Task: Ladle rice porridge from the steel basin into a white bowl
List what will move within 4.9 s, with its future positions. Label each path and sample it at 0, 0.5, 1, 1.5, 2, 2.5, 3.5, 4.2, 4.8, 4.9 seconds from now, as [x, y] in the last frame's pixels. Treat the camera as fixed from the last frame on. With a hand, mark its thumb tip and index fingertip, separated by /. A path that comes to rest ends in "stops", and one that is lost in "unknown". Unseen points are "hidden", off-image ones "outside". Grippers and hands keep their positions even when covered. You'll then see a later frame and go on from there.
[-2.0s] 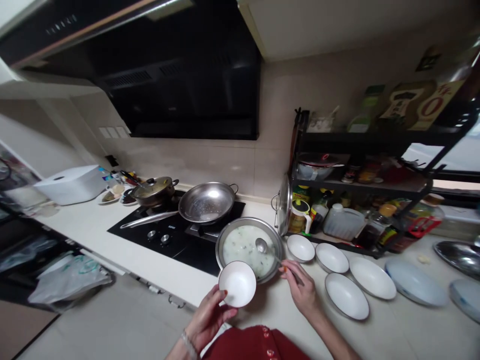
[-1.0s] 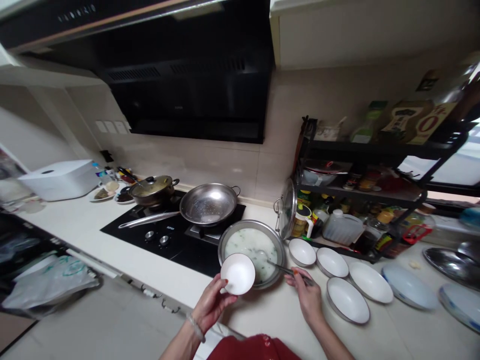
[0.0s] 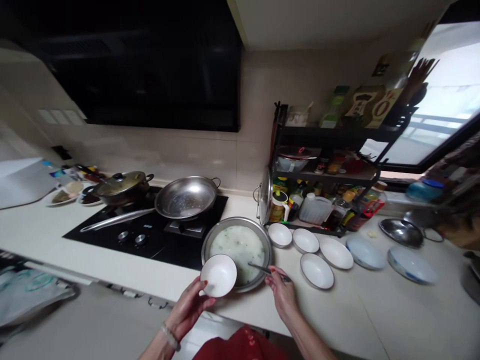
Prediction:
small white bowl: [218, 275] [230, 300] [240, 312] [251, 325] [253, 326] [249, 318] [250, 313] [255, 309] [253, 308] [252, 308]
steel ladle: [264, 269] [279, 294] [290, 298] [293, 295] [292, 285] [295, 273] [303, 275] [310, 306] [308, 284] [306, 283]
left hand: [209, 282]/[207, 274] [222, 312]/[217, 306] [232, 326]/[226, 314] [244, 341]/[234, 326] [246, 346]/[237, 340] [241, 337]/[231, 333] [241, 328]/[234, 330] [247, 323]/[240, 326] [245, 325]/[238, 327] [243, 327]/[237, 328]
right hand: [272, 268]/[271, 267] [290, 294]/[282, 289] [300, 298]/[294, 292] [303, 298]/[294, 294] [305, 289]/[296, 285] [309, 273]/[301, 268] [321, 270]/[312, 265] [333, 309]/[317, 296] [330, 298]/[318, 288] [322, 292]/[312, 284]

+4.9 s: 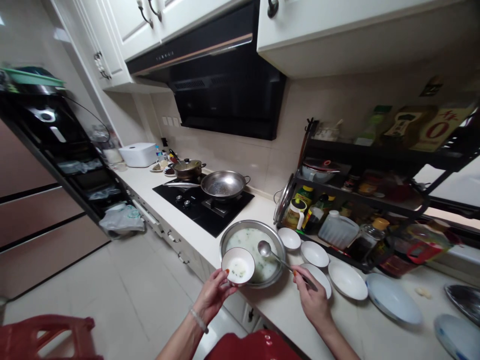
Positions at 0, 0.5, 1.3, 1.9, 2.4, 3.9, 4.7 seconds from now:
steel ladle: [286, 264] [285, 270] [287, 268] [288, 269] [288, 269] [273, 276] [285, 270]
right hand: [296, 275]/[291, 268] [297, 270]/[294, 268] [300, 270]/[297, 269] [300, 269]/[299, 269] [301, 270]/[300, 270] [287, 290]/[282, 282] [296, 278]/[292, 273]

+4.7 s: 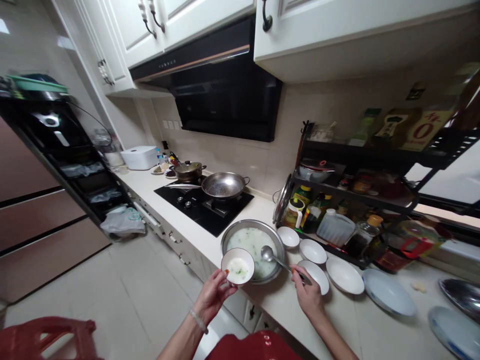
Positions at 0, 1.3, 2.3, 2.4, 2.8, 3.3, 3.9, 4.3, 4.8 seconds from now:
left hand: [228, 271]/[224, 271] [226, 269]/[223, 269] [233, 263]/[228, 264] [234, 263]/[229, 264] [235, 262]/[230, 263] [230, 262]/[227, 263] stops

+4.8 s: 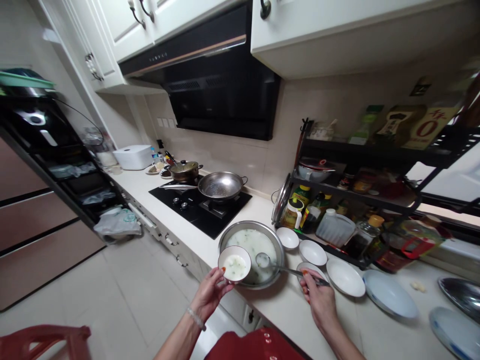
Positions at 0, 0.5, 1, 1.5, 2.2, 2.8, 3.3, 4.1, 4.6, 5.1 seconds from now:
steel ladle: [289, 270] [290, 269] [292, 268] [294, 256] [275, 273] [283, 272] [283, 274] [286, 268] stops
right hand: [303, 269]/[302, 270] [305, 270]/[303, 270] [307, 268]/[306, 268] [312, 259]/[309, 257] [292, 290]/[286, 283] [295, 279]/[292, 275] [295, 275]/[293, 273] [298, 272]/[295, 270] stops

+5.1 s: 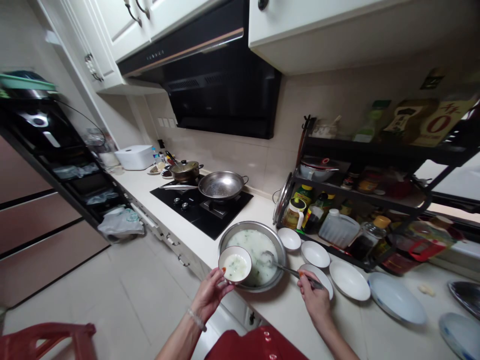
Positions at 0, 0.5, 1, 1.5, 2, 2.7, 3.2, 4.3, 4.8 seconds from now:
steel ladle: [289, 270] [290, 271] [292, 272] [292, 271] [292, 271] [286, 265] [273, 279] [283, 267] [284, 271]
right hand: [301, 273]/[299, 272] [303, 273]/[302, 273] [304, 272]/[303, 273] [305, 271]/[304, 271] [306, 270]/[305, 270] [304, 267]/[301, 263] [292, 299]/[284, 290] [290, 275]/[285, 270] [294, 266]/[294, 266]

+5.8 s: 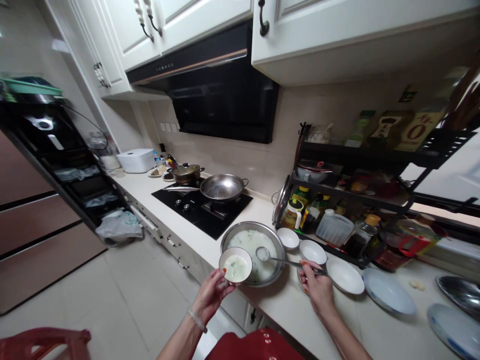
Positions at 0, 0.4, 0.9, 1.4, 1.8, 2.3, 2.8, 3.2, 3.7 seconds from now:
small white bowl: [235, 265] [236, 264] [237, 263] [238, 263] [240, 263] [243, 261] [244, 261] [239, 262] [225, 273]
steel ladle: [288, 262] [288, 262] [290, 263] [291, 262] [291, 252] [285, 254] [274, 268] [287, 262] [281, 271]
left hand: [226, 270]/[223, 271] [226, 270]/[224, 270] [227, 268]/[224, 268] [228, 268]/[225, 269] [230, 266]/[227, 267] [234, 265]/[229, 266] [235, 265]/[230, 265] [230, 267]/[226, 267] [216, 279]/[212, 278]
right hand: [303, 260]/[301, 262] [301, 263]/[298, 262] [303, 260]/[302, 262] [303, 259]/[303, 261] [307, 253]/[306, 254] [303, 254]/[300, 253] [292, 285]/[283, 276] [300, 269]/[295, 264] [292, 273]/[288, 271]

